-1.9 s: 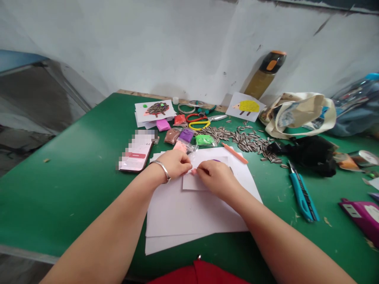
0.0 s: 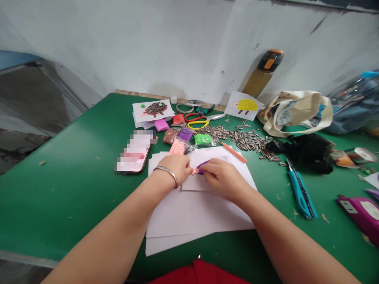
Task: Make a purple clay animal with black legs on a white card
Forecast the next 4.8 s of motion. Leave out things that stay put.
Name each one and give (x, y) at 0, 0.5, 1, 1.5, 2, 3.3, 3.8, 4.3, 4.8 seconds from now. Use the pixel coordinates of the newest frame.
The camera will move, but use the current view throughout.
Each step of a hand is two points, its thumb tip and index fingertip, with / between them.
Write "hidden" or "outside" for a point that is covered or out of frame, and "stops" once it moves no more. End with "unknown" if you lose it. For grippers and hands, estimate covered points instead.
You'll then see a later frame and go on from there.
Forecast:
left hand: (192, 169)/(186, 173) (191, 169)/(186, 173) (193, 169)/(185, 173) (191, 169)/(185, 172) (191, 169)/(185, 173) (195, 169)/(193, 176) (194, 172)/(194, 177) stops
right hand: (208, 171)/(199, 175) (210, 177)/(200, 173) (208, 181)/(196, 173) (209, 178)/(196, 172) (207, 179)/(195, 173) stops

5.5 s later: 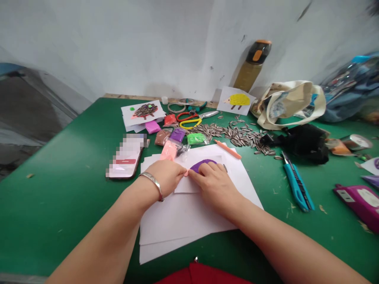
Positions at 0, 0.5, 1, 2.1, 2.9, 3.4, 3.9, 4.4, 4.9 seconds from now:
sunflower seed: (225, 168) (225, 168) (225, 168) hidden (197, 164) (189, 168) (189, 166) hidden hidden
left hand: (185, 173)/(183, 180) (184, 175)/(182, 182) (184, 175)/(186, 180) (180, 169)/(181, 171) (186, 178)/(184, 177) stops
right hand: (200, 179)/(189, 173) (199, 182)/(189, 176) (200, 185)/(190, 180) (229, 163)/(225, 168) (202, 163)/(200, 167) (192, 167)/(192, 172) (191, 166)/(190, 171) (190, 168)/(187, 174) (190, 171)/(188, 177)

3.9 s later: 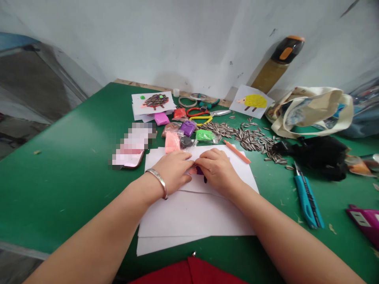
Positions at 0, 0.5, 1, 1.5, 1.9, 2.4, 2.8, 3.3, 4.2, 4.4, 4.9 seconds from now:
sunflower seed: (195, 163) hidden hidden hidden hidden hidden hidden hidden (203, 165) stops
right hand: (198, 164)/(195, 168) (196, 166)/(192, 171) (195, 168)/(192, 174) (196, 168)/(192, 174) (207, 169)/(202, 172) (199, 174)/(195, 177) (200, 174)/(197, 177) (206, 172)/(202, 175) (210, 167)/(206, 171) stops

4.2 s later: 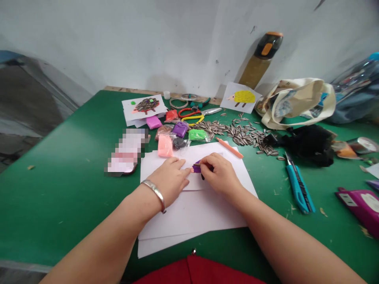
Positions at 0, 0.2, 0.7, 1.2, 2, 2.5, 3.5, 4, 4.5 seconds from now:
left hand: (188, 179)/(190, 174) (189, 180)/(193, 173) (189, 181)/(191, 175) (191, 180)/(191, 173) (187, 178)/(188, 174) (190, 182)/(192, 174) (187, 183)/(188, 177) (186, 183)/(184, 179) (185, 185)/(183, 182)

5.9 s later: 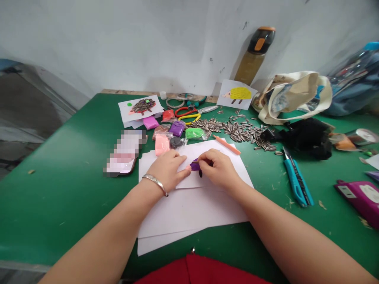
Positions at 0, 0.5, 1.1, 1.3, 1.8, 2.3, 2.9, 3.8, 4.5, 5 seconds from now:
sunflower seed: (196, 162) (209, 147) (204, 151) (203, 152) (205, 150) (197, 158) (188, 153) stops
left hand: (190, 168)/(185, 166) (191, 167)/(185, 164) (193, 169)/(185, 167) (192, 167)/(186, 166) (189, 166)/(190, 170) (193, 164)/(193, 164) (186, 154)/(186, 161) (186, 154)/(186, 161) (186, 155)/(188, 159) (187, 155)/(186, 163)
right hand: (203, 162)/(200, 166) (214, 149)/(215, 154) (210, 153)/(208, 158) (209, 153)/(207, 157) (211, 152)/(209, 155) (206, 158)/(201, 161) (213, 156)/(203, 156) (197, 171)/(187, 171) (202, 167)/(190, 168) (203, 169)/(191, 170)

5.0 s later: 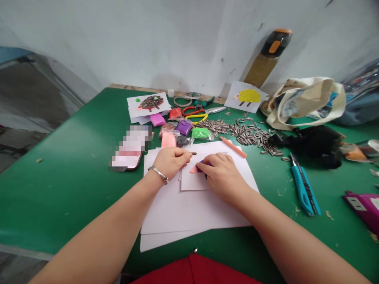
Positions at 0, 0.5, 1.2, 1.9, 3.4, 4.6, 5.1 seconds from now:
right hand: (208, 169)/(196, 169) (208, 172)/(194, 172) (204, 179)/(193, 175) (206, 183)/(194, 179) (208, 180)/(194, 174) (206, 177)/(195, 174) (207, 175)/(196, 173)

